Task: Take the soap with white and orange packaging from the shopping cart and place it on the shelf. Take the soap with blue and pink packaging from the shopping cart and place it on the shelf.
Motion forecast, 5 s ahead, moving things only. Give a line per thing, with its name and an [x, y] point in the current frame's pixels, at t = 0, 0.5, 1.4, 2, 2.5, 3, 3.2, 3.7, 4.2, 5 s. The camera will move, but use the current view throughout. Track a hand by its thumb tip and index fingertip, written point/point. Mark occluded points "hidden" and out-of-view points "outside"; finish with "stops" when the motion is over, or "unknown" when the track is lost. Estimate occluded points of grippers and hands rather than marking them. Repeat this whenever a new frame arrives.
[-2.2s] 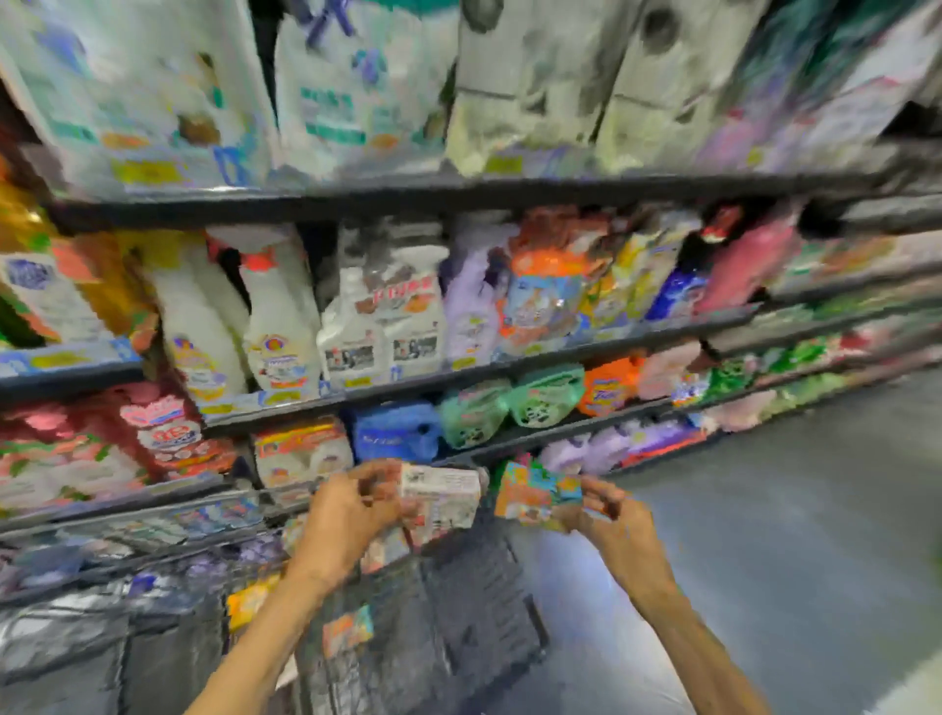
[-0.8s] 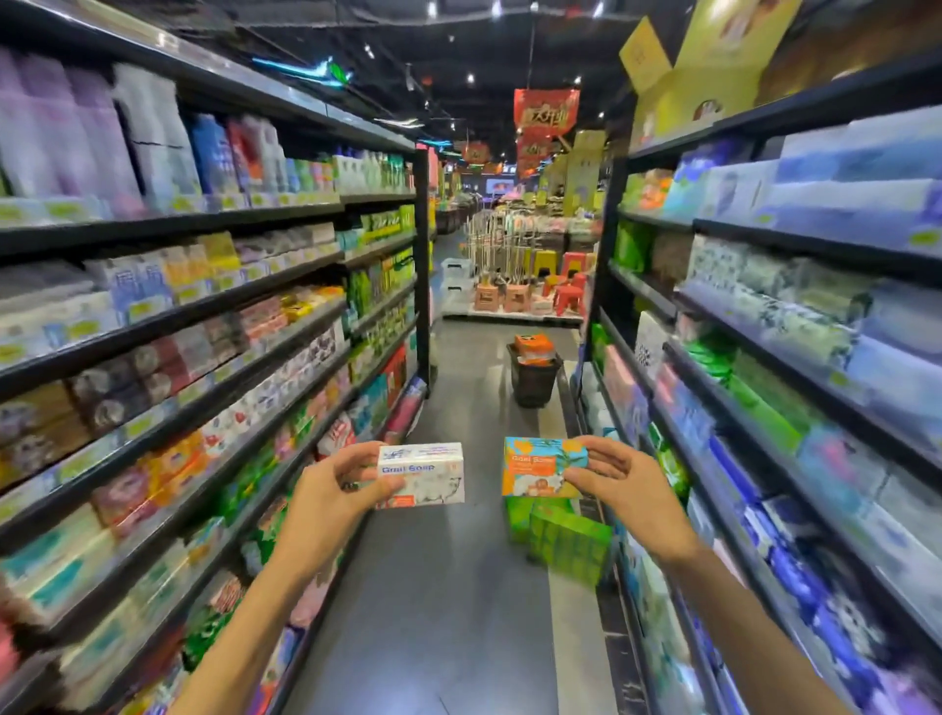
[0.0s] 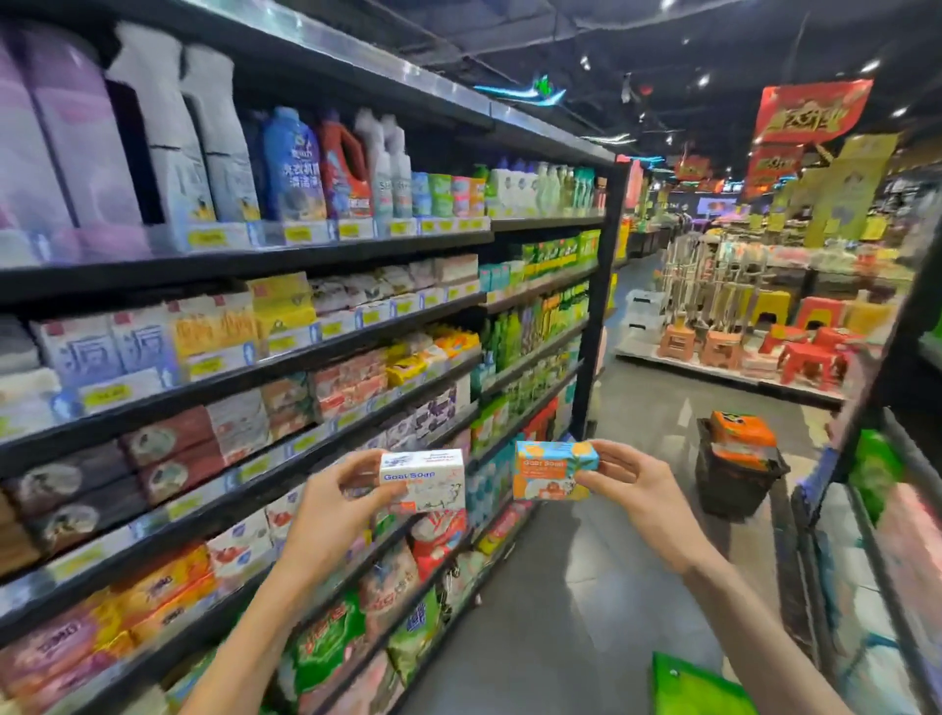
white Goat Soap box: [422, 482] [291, 433] [258, 440] [256, 440] [256, 440] [263, 432] [259, 435] [259, 435] [259, 435] hidden
orange and teal soap box: [555, 472] [381, 407] [323, 397] [307, 411] [307, 413] [309, 410] [308, 412] [305, 410] [305, 410] hidden
left hand: [404, 488]/[397, 458] [276, 439]/[260, 421] [242, 441]/[219, 443] [241, 443]/[225, 435] [241, 442]/[222, 434] [272, 447]/[262, 437] [280, 451]/[267, 441] [283, 458]/[272, 444] [264, 460]/[254, 453] outside
right hand: [583, 480]/[585, 450] [397, 403]/[398, 385] [335, 392]/[334, 378] [322, 405]/[323, 394] [320, 411]/[328, 396] [323, 424]/[318, 416] [318, 428]/[309, 425] [308, 432]/[304, 432] [290, 446]/[280, 443] outside

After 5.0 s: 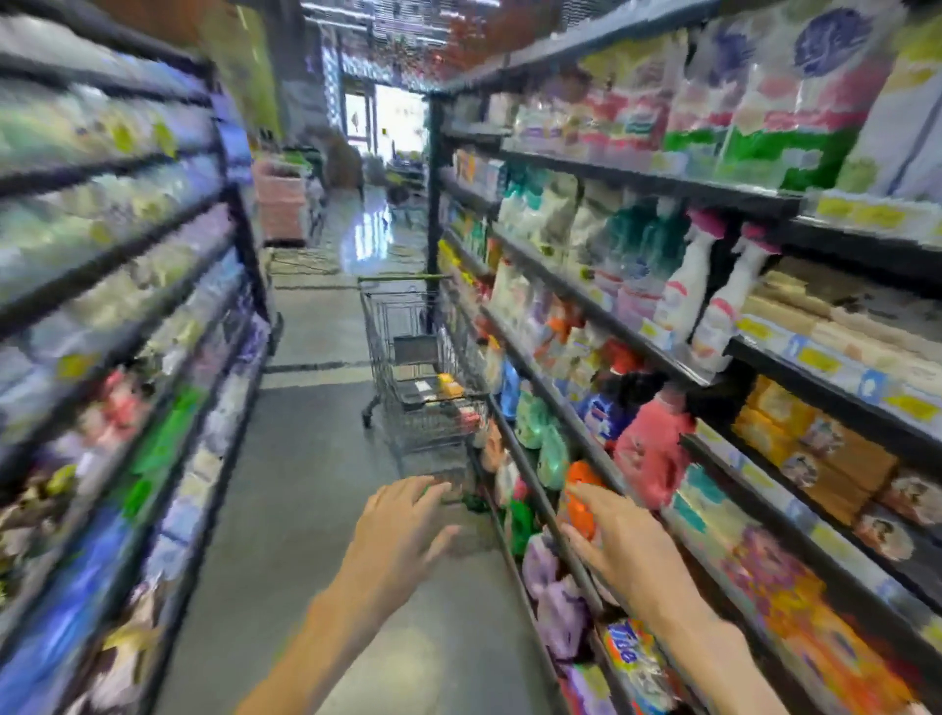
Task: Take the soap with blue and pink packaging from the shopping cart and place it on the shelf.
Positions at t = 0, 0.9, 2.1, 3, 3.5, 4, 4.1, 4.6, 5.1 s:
white Goat Soap box: [424, 388] [424, 388] [424, 388] [424, 388] [419, 389] [417, 379] [417, 379] [419, 373] [435, 340]
orange and teal soap box: hidden [429, 399] [429, 399] [429, 399] [429, 399] [429, 399] [429, 402] [428, 386] [440, 341]
left hand: [456, 530]/[446, 495] [309, 340]/[304, 329] [404, 284]/[410, 283] [418, 372]/[426, 374] [413, 382]/[423, 380] [409, 375]/[417, 372] [410, 375]/[417, 372] [412, 369]/[419, 368] [426, 333]/[431, 332]
right hand: [563, 538]/[571, 505] [361, 329]/[367, 314] [422, 277]/[436, 275] [429, 344]/[437, 351] [426, 368]/[436, 371] [424, 399]/[439, 404] [423, 401]/[438, 408] [424, 388]/[436, 388] [430, 343]/[442, 344]

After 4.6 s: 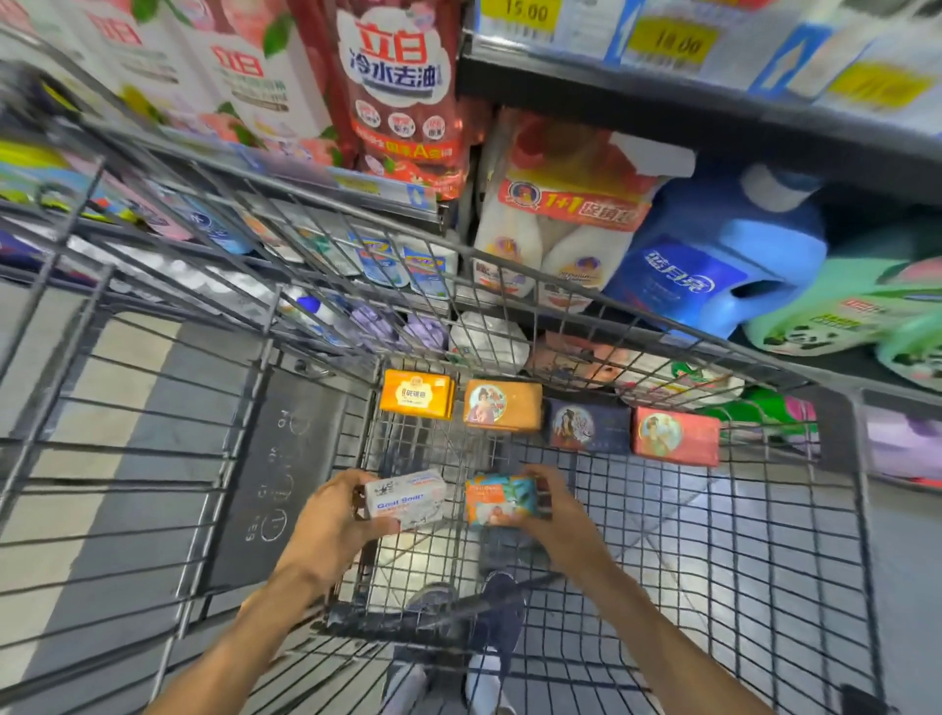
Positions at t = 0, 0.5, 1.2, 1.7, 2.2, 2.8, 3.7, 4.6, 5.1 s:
white Goat Soap box: [406, 500] [557, 509] hidden hidden hidden hidden hidden hidden hidden
orange and teal soap box: [500, 500] [788, 571] hidden hidden hidden hidden hidden hidden hidden
left hand: [395, 531]/[381, 490] [521, 562]/[486, 499] unknown
right hand: [507, 519]/[519, 477] [791, 648]/[823, 565] unknown

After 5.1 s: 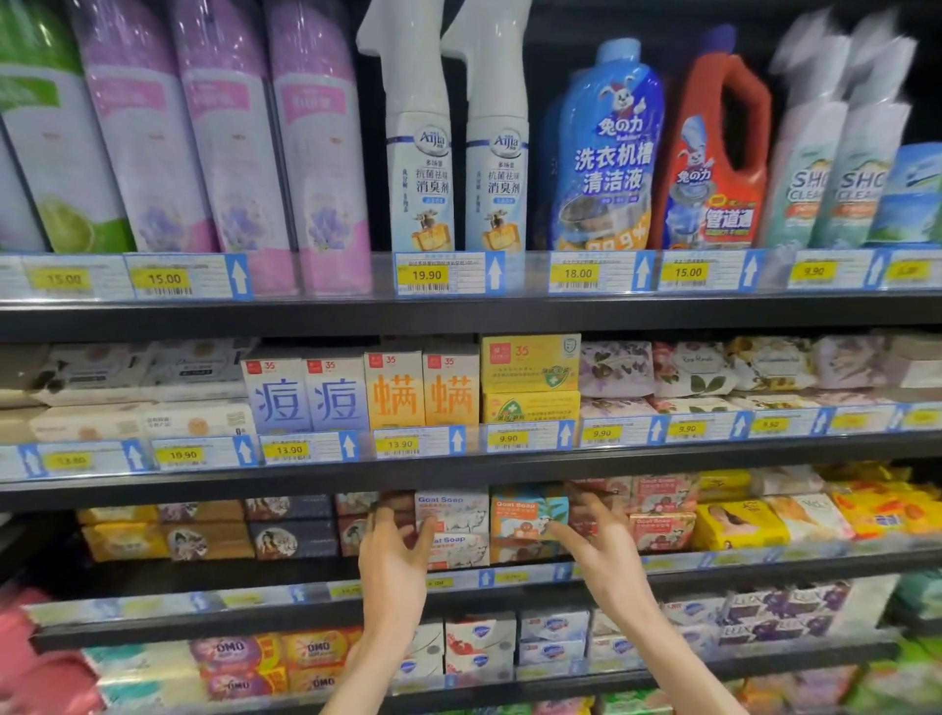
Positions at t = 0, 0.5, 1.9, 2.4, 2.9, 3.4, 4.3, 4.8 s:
left hand: [434, 519]/[403, 510] [445, 520]/[397, 507] [324, 660]/[315, 616] unknown
right hand: [550, 522]/[566, 489] [549, 512]/[567, 487] [404, 632]/[387, 589] outside unknown

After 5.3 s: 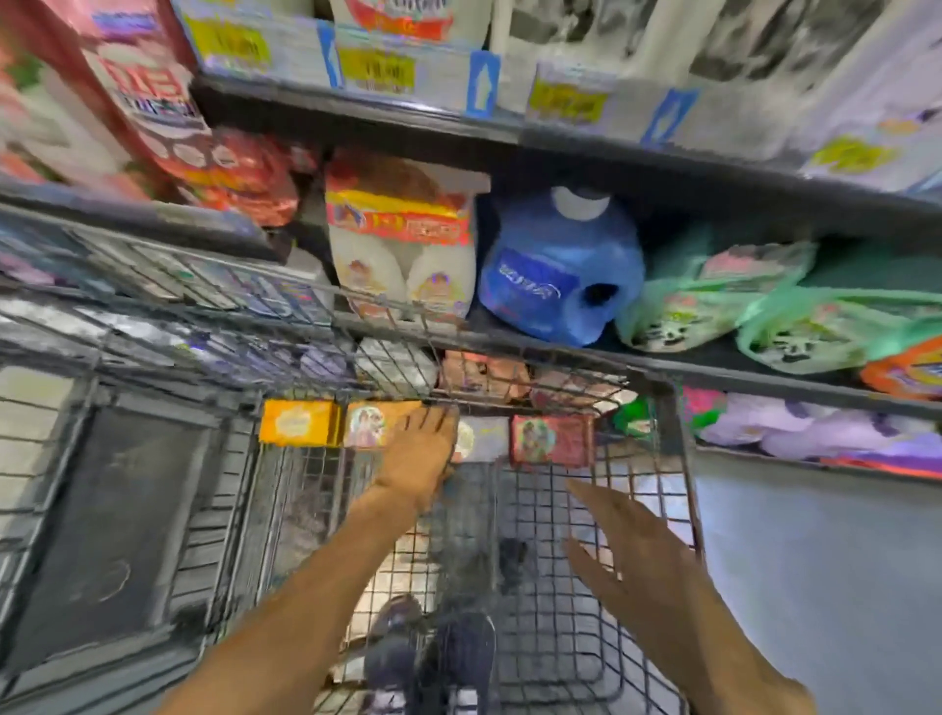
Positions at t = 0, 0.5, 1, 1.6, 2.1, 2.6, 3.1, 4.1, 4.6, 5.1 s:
dark blue soap box: [477, 439] [476, 448] [441, 487] [435, 485] [755, 505] hidden hidden hidden hidden hidden
pink soap box: [551, 439] [551, 439] [544, 439] [538, 448] outside hidden hidden hidden hidden hidden
left hand: [443, 455]/[447, 398] [484, 499]/[477, 442] [432, 509]/[416, 467] [418, 502]/[407, 457] [595, 581]/[627, 429] unknown
right hand: [568, 540]/[563, 477] [570, 525]/[564, 476] [535, 435]/[589, 408] [560, 472]/[560, 428] outside unknown

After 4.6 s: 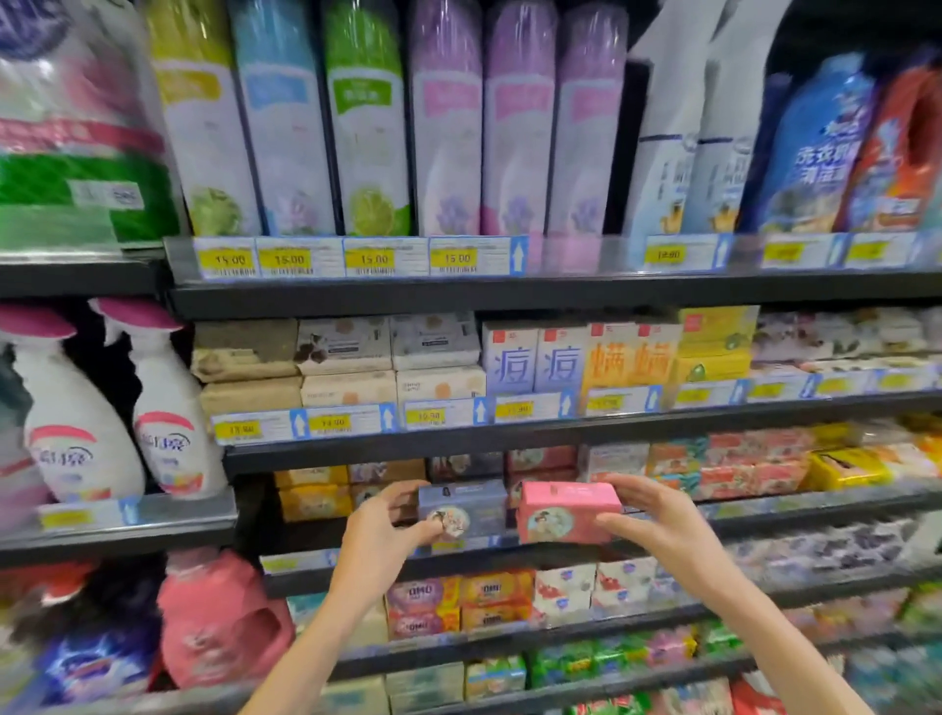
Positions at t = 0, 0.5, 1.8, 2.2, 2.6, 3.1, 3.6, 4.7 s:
pink soap box: [570, 512] [557, 496] [545, 500] [550, 498] [554, 497] [560, 512] hidden hidden
left hand: [443, 524]/[426, 486] [452, 511]/[431, 492] [449, 508]/[427, 493] [453, 507]/[430, 491] [455, 508]/[433, 492] outside/[219, 704] unknown
right hand: [598, 523]/[599, 486] [580, 502]/[588, 465] [567, 520]/[559, 507] [560, 536]/[543, 513] [558, 539]/[543, 517] [354, 650]/[336, 628] outside unknown

